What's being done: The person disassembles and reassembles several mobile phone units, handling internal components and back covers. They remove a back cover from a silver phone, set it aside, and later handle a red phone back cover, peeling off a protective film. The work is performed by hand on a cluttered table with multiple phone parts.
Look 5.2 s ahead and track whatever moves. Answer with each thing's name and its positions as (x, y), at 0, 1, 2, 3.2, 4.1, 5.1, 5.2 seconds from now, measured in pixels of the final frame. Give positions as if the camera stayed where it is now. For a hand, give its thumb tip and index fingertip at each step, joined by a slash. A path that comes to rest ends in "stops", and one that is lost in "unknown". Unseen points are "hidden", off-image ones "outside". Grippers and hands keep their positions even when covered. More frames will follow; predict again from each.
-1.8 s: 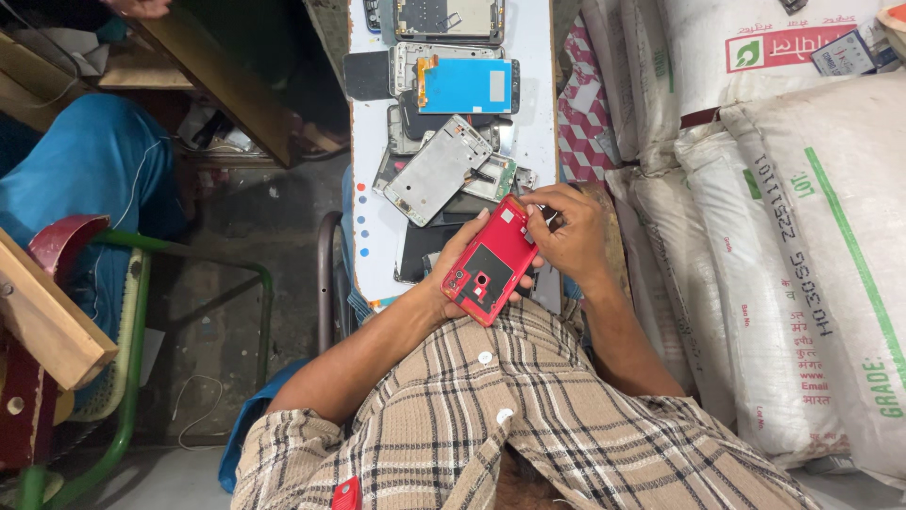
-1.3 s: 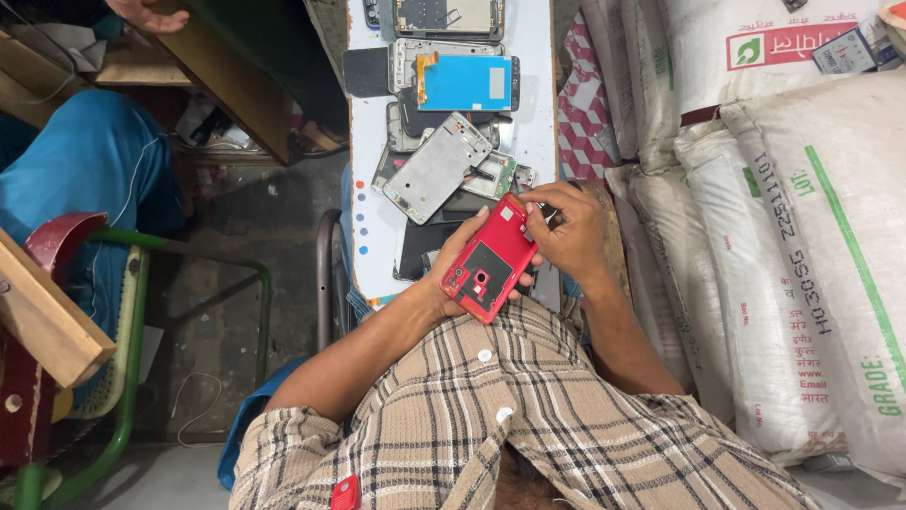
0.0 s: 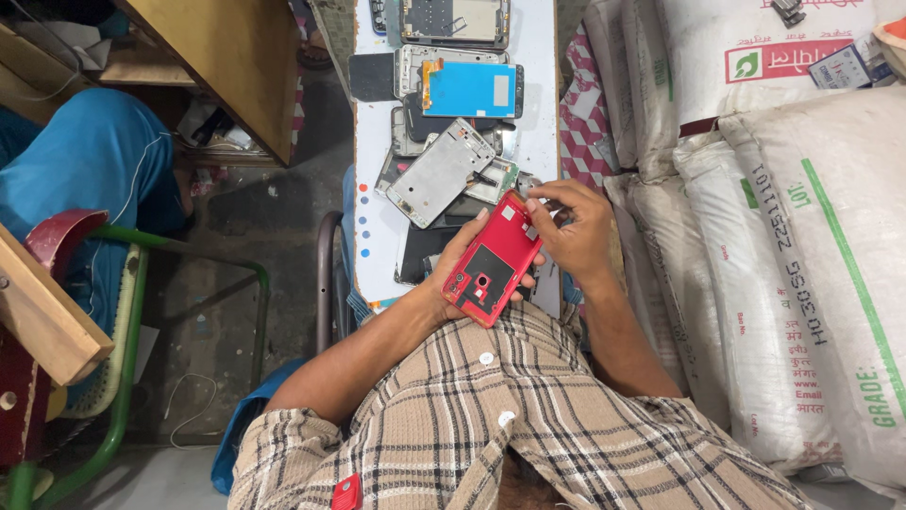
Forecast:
right hand: (534, 199)/(533, 189) (554, 190)/(554, 175) (536, 201)/(538, 195) (527, 209)/(528, 199) stops

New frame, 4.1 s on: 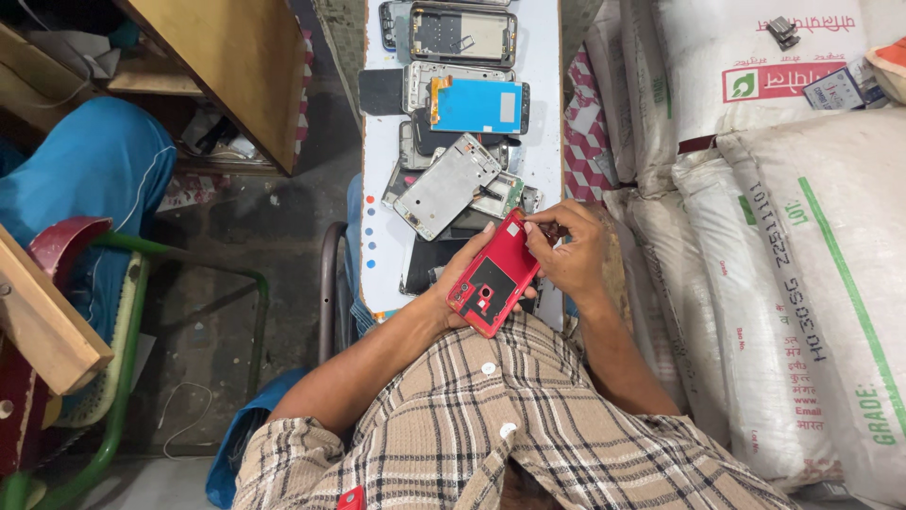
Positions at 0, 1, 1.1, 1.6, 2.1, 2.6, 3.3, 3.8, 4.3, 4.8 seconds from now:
small dark-handled screwdriver: (553, 232) (550, 230) (550, 231) (551, 232) (549, 238) (520, 254) (531, 234) (532, 227) (531, 220) (524, 222)
left hand: (486, 222)/(533, 246) (485, 222)/(532, 247) (485, 222)/(532, 246) (484, 223)/(531, 247) (485, 224)/(531, 248) (476, 220)/(516, 238) (482, 221)/(523, 241) (478, 224)/(515, 241) (476, 223)/(528, 245) (466, 237)/(508, 253)
right hand: (529, 224)/(531, 218) (529, 225)/(531, 217) (529, 225)/(530, 217) (529, 226)/(530, 218) (525, 231)/(528, 225) (498, 247)/(502, 241) (508, 224)/(514, 219) (515, 217)/(517, 212) (515, 214)/(519, 210) (505, 214)/(513, 212)

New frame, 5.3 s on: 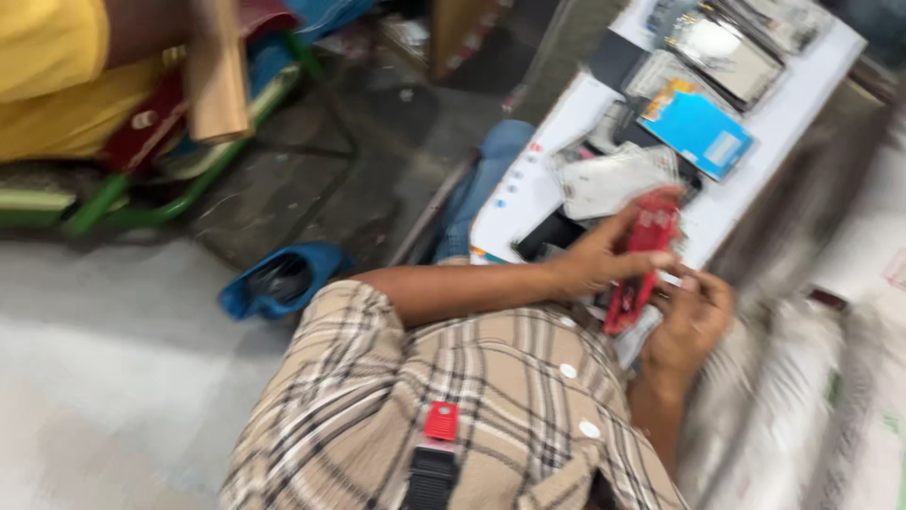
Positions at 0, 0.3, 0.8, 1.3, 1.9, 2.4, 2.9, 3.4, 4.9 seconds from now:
red phone back cover: (641, 262) (664, 250) (674, 292) (687, 260) (602, 158) (680, 177) (594, 181) (614, 182) (566, 191)
silver phone frame: (617, 181) (617, 181) (617, 181) (617, 181) (617, 181) (617, 181) (589, 154) (605, 195) (638, 249)
small dark-handled screwdriver: hidden hidden hidden hidden (726, 293) (701, 289) (690, 278) (672, 279) hidden
left hand: (659, 254)/(665, 193) (670, 294)/(677, 178) (672, 260)/(708, 299) (656, 229)/(712, 261) (604, 213)/(602, 130) (636, 222)/(671, 137) (586, 134)/(636, 139) (609, 236)/(620, 165) (574, 212)/(557, 140)
right hand: (685, 274)/(684, 269) (698, 265)/(696, 260) (730, 255)/(736, 253) (786, 273)/(791, 269) (712, 275)/(726, 259) (690, 278)/(698, 269) (682, 274)/(695, 260) (663, 269)/(673, 269) (700, 244)/(707, 219)

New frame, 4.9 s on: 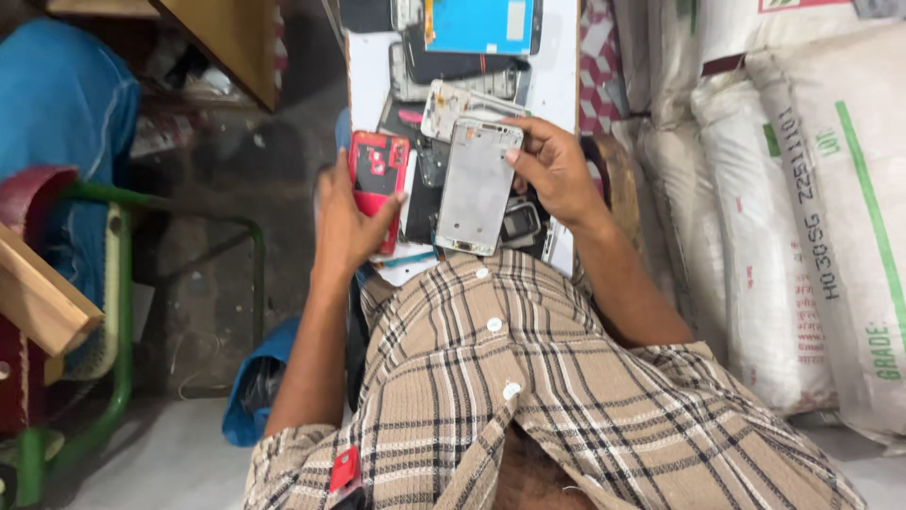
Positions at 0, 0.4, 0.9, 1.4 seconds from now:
silver phone frame: (477, 187) (473, 182) (428, 193) (386, 169)
left hand: (403, 198)/(343, 150) (397, 196)/(335, 150) (425, 201)/(460, 171) (352, 150)/(407, 124)
right hand: (509, 152)/(502, 126) (504, 151)/(494, 124) (473, 138)/(456, 96) (510, 64)/outside

